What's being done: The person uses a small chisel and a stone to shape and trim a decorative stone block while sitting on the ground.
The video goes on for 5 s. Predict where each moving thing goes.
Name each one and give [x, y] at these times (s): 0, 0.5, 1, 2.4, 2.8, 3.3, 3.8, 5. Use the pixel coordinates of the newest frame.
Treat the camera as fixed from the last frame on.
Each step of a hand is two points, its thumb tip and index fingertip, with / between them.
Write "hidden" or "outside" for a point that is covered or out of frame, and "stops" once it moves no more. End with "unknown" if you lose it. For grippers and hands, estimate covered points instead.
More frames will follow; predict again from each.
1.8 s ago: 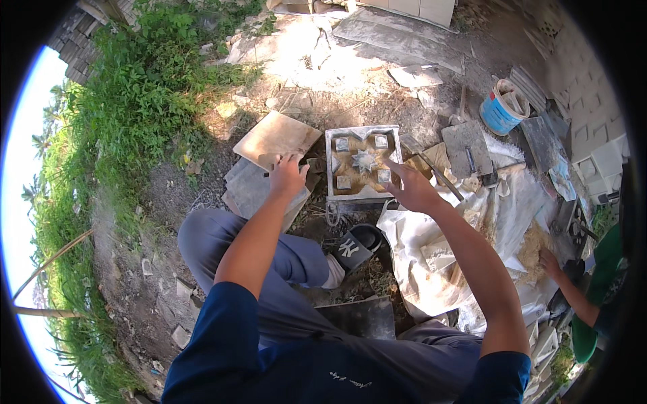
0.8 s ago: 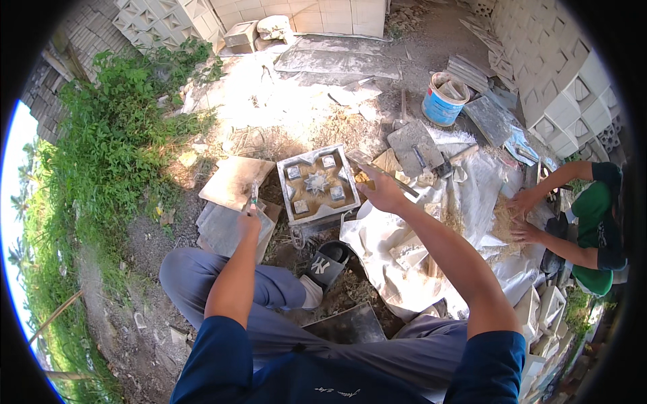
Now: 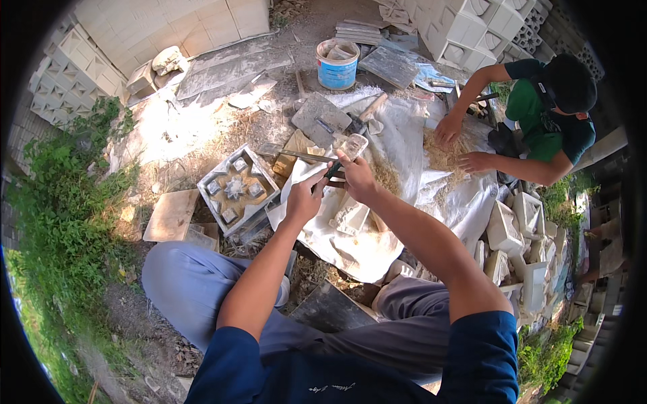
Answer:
small green-handled hammer: [332, 171] [385, 194] [388, 201] [383, 217] [375, 231] [370, 232] stops
left hand: [327, 178]/[328, 169] [353, 234]/[328, 221] [330, 229]/[321, 220] [331, 208]/[341, 189] [325, 212]/[326, 183] [335, 201]/[347, 179] [367, 186]/[354, 177] [365, 198]/[348, 182]
right hand: [340, 149]/[336, 159] [379, 194]/[381, 201] [373, 209]/[385, 209] [377, 218]/[377, 220] [373, 235]/[371, 235] [369, 237]/[362, 240] stops

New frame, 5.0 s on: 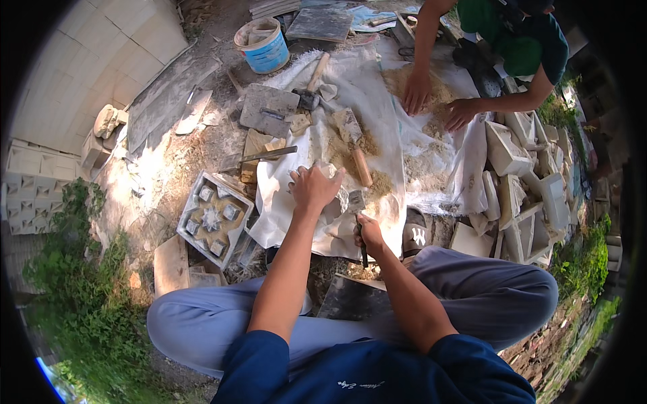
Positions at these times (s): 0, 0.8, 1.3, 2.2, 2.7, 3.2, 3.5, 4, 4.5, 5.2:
small green-handled hammer: [358, 209] [350, 210] [346, 214] [344, 216] [345, 207] [358, 182] [348, 204] [353, 190] [347, 186] [353, 175]
broken cream stone block: [332, 197] [316, 207] [319, 206] [302, 195] [314, 190] [318, 196] [308, 204] [319, 189] [319, 186] [317, 196]
left hand: [338, 175]/[314, 165] [308, 176]/[295, 175] [306, 178]/[292, 177] [294, 183]/[273, 172] [309, 180]/[290, 164] [309, 179]/[292, 165] [300, 184]/[287, 173] [313, 175]/[298, 157] [321, 184]/[309, 161] [321, 196]/[313, 171]
right hand: [358, 215]/[354, 221] [350, 222]/[347, 234] [348, 223]/[351, 233] [350, 228]/[354, 241] [348, 219]/[351, 232] [360, 195]/[358, 210] [353, 218]/[356, 230] [355, 205]/[353, 218] [350, 196]/[349, 212] [353, 191]/[348, 204]

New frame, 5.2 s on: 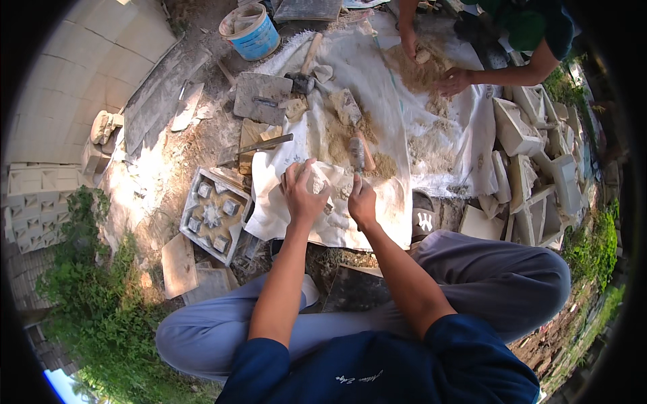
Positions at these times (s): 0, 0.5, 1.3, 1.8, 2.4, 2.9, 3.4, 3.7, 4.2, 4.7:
small green-handled hammer: [357, 160] [349, 173] [354, 180] [357, 177] [362, 154] [344, 171] [339, 184] [337, 183] [341, 187] [338, 181]
broken cream stone block: [319, 185] [323, 186] [321, 183] [322, 182] [315, 181] [308, 177] [310, 176] [312, 173] [311, 175] [308, 176]
left hand: [324, 184]/[313, 160] [323, 185]/[314, 161] [324, 184]/[312, 160] [324, 182]/[313, 160] [318, 181]/[305, 160] [300, 164]/[287, 147] [293, 157]/[291, 149] [299, 157]/[298, 149] [297, 156]/[297, 150] [293, 158]/[293, 151]
right hand: [357, 176]/[354, 190] [352, 182]/[352, 196] [356, 188]/[361, 199] [360, 187]/[363, 203] [358, 174]/[353, 195] [349, 187]/[348, 203] [345, 196]/[351, 206] [345, 196]/[351, 203] [346, 196]/[352, 207] [344, 191]/[350, 203]

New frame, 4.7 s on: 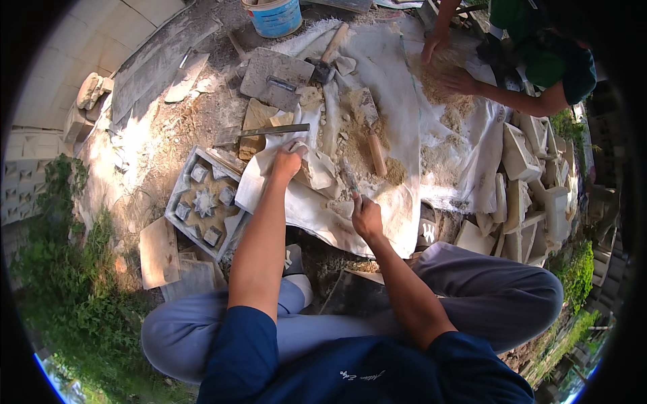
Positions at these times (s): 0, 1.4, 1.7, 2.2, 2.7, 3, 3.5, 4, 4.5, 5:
small green-handled hammer: [350, 180] [369, 165] [360, 183] [357, 179] [380, 161] [376, 179] [359, 182] [361, 172] [363, 162] [361, 162]
right hand: [355, 192]/[358, 204] [370, 186]/[369, 196] [367, 196]/[368, 210] [366, 195]/[368, 210] [378, 187]/[376, 200] [377, 195]/[379, 210] [365, 199]/[369, 209] [365, 192]/[369, 206] [365, 186]/[367, 200] [368, 188]/[368, 200]

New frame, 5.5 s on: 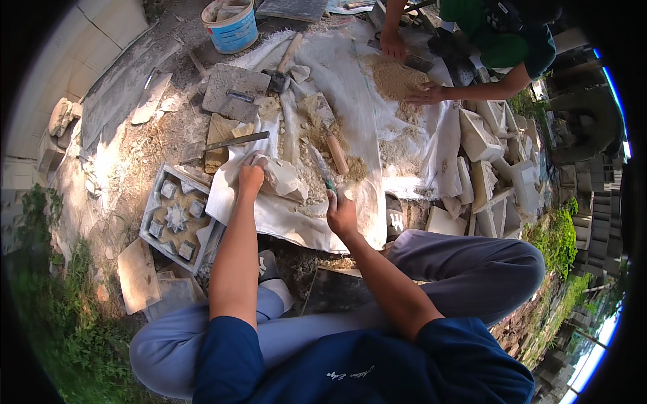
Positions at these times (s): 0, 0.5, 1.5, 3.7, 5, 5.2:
small green-handled hammer: [322, 170] [335, 171] [331, 181] [322, 126] [340, 151] [333, 152]
right hand: [327, 191]/[331, 203] [341, 193]/[343, 207] [339, 198]/[344, 214] [329, 150]/[333, 170] [346, 172]/[349, 187] [346, 171]/[353, 188]

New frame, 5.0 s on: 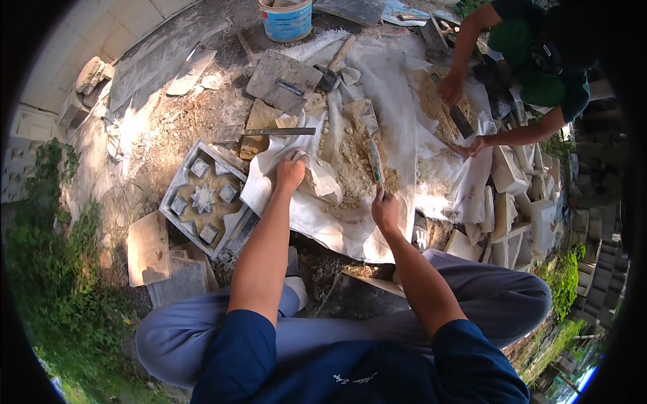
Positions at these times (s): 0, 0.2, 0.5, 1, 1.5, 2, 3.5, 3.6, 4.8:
small green-handled hammer: [375, 163] [368, 162] [365, 169] [362, 160] [368, 161] [357, 179] [357, 189] [353, 187] [375, 174]
right hand: [378, 184]/[377, 199] [378, 183]/[381, 201] [375, 187]/[378, 202] [372, 181]/[375, 201] [371, 184]/[372, 202] [366, 193]/[374, 212] [365, 205]/[370, 221] [365, 204]/[371, 223] [378, 197]/[383, 220]

